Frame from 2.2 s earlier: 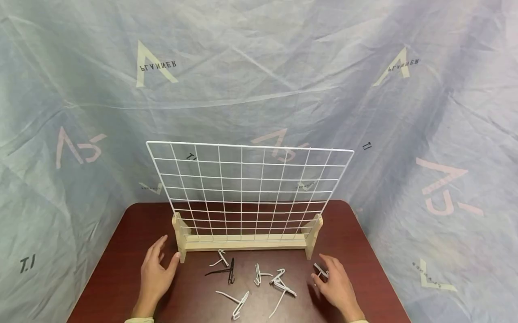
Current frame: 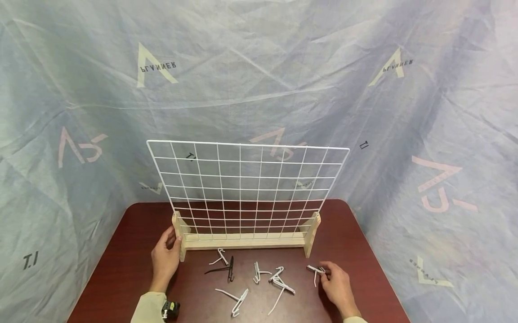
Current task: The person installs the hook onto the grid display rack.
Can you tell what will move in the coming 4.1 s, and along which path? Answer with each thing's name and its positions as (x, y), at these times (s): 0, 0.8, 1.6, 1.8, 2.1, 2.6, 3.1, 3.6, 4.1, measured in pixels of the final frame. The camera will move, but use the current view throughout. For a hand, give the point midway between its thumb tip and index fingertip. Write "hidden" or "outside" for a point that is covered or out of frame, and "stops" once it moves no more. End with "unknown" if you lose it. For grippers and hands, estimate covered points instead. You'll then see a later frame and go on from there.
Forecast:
white wire hook: (316, 271) (316, 267) (316, 267) (316, 267) (317, 268) (315, 269) (314, 266) (315, 256) (315, 243)
right hand: (322, 270) (322, 266) (319, 273) (319, 275) (320, 273) (320, 267) (319, 266) (319, 257) (318, 245)

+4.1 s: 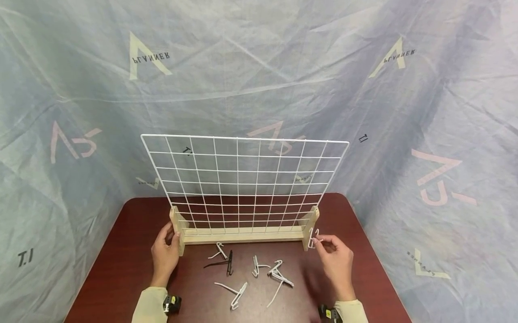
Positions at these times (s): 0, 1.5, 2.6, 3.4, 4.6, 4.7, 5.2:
white wire hook: (313, 238) (311, 211) stops
right hand: (317, 240) (314, 214) (312, 217) (314, 222) (301, 246) (299, 248) (292, 258)

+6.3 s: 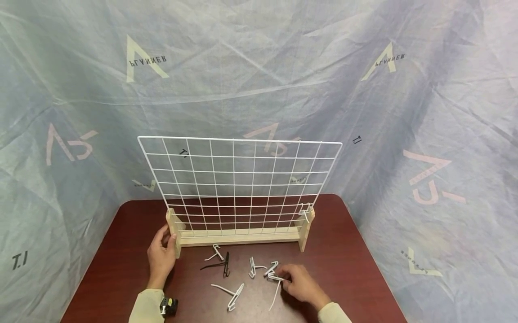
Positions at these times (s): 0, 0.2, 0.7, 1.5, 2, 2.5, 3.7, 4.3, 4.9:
long white wire hook: (278, 281) (279, 281) (280, 283) (278, 281) (277, 282) (277, 282) (279, 276) (281, 272) (280, 263)
right hand: (281, 281) (282, 281) (283, 281) (283, 273) (282, 285) (281, 289) (284, 277) (284, 272) (285, 266)

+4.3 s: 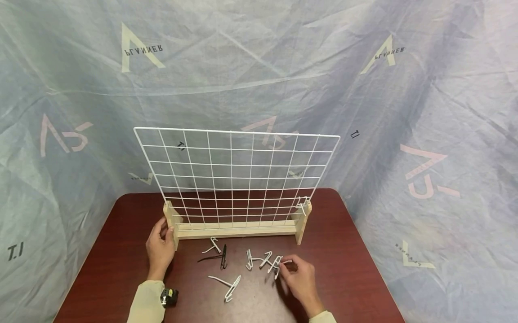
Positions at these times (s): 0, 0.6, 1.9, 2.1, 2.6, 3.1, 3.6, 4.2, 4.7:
long white wire hook: (278, 265) (277, 257) (279, 235) (277, 228) (276, 221) (277, 218) (278, 214) (275, 210) (274, 207)
right hand: (281, 265) (282, 259) (282, 234) (280, 228) (279, 221) (281, 217) (282, 214) (279, 211) (276, 209)

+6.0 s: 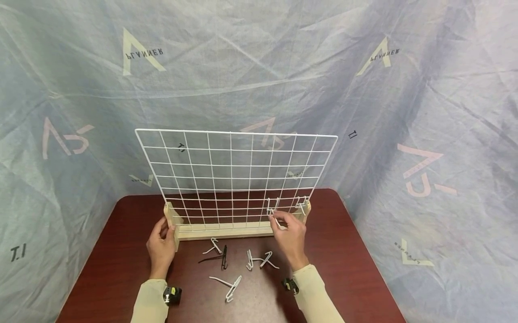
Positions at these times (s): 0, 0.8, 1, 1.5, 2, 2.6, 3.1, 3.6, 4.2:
right hand: (273, 217) (274, 223) (275, 225) (274, 233) (273, 245) (271, 259) (270, 267) (272, 266) (270, 262)

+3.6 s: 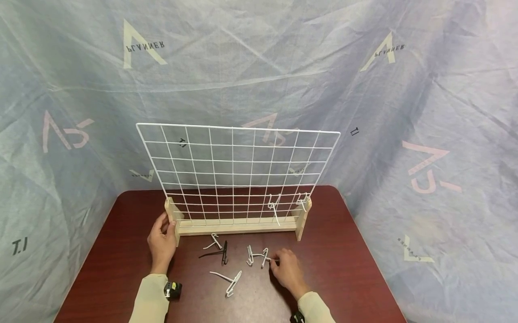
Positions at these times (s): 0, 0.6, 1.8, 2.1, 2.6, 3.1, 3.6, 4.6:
white wire hook: (265, 257) (265, 257) (265, 255) (263, 250) (259, 243) (251, 231) (245, 218) (242, 205)
right hand: (272, 263) (271, 258) (268, 250) (267, 247) (263, 243) (254, 232) (248, 218) (244, 208)

